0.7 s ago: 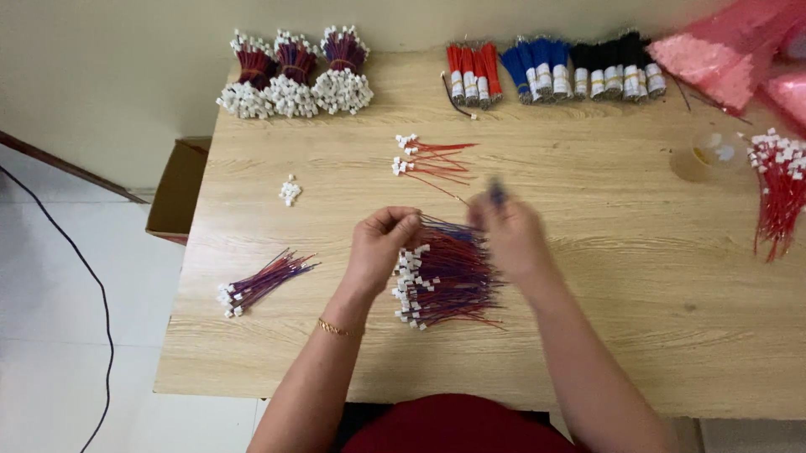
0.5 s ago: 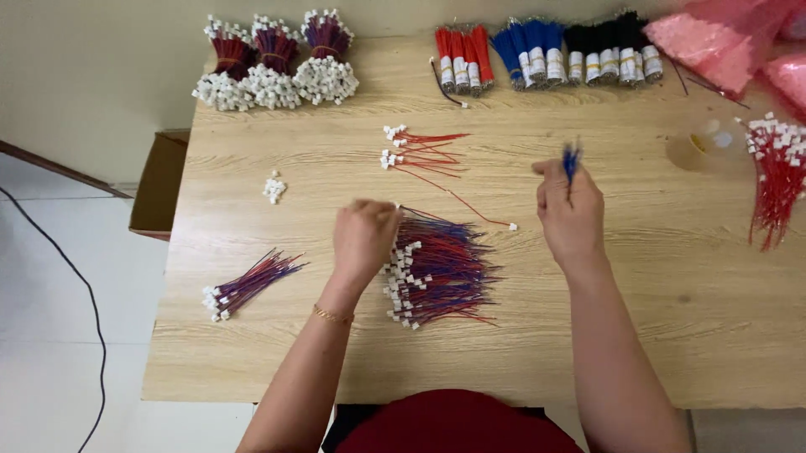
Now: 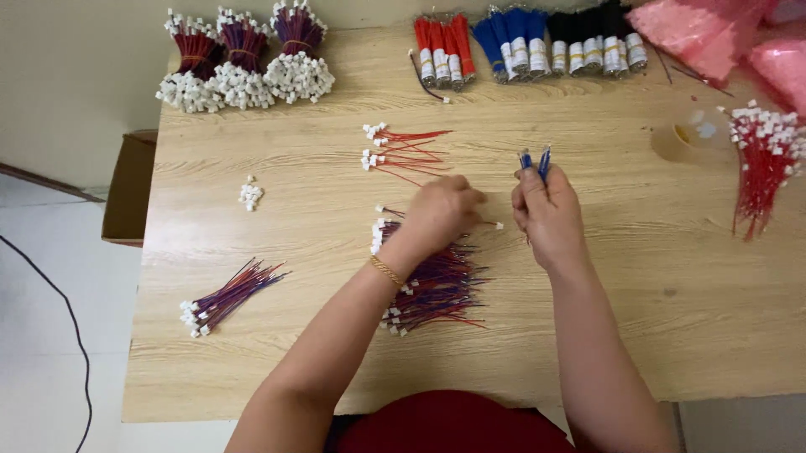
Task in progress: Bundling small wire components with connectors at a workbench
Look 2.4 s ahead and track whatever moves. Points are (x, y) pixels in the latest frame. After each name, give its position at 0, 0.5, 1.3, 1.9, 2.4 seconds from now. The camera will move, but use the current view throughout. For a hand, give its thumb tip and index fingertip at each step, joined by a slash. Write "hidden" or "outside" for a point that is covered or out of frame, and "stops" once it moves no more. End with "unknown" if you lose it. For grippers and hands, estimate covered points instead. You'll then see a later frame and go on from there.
bunch of blue wires: (536, 169) (522, 191) (454, 213) (453, 214) (446, 218)
red wire with white connector: (443, 199) (438, 220) (369, 371) (379, 358) (378, 332)
left hand: (480, 218)/(481, 203) (493, 204)/(498, 193) (410, 210)/(411, 194) (402, 210)/(410, 215) (398, 204)/(405, 209)
right hand: (529, 168)/(518, 176) (510, 192)/(505, 198) (441, 220)/(441, 227) (430, 225)/(431, 223) (417, 222)/(421, 220)

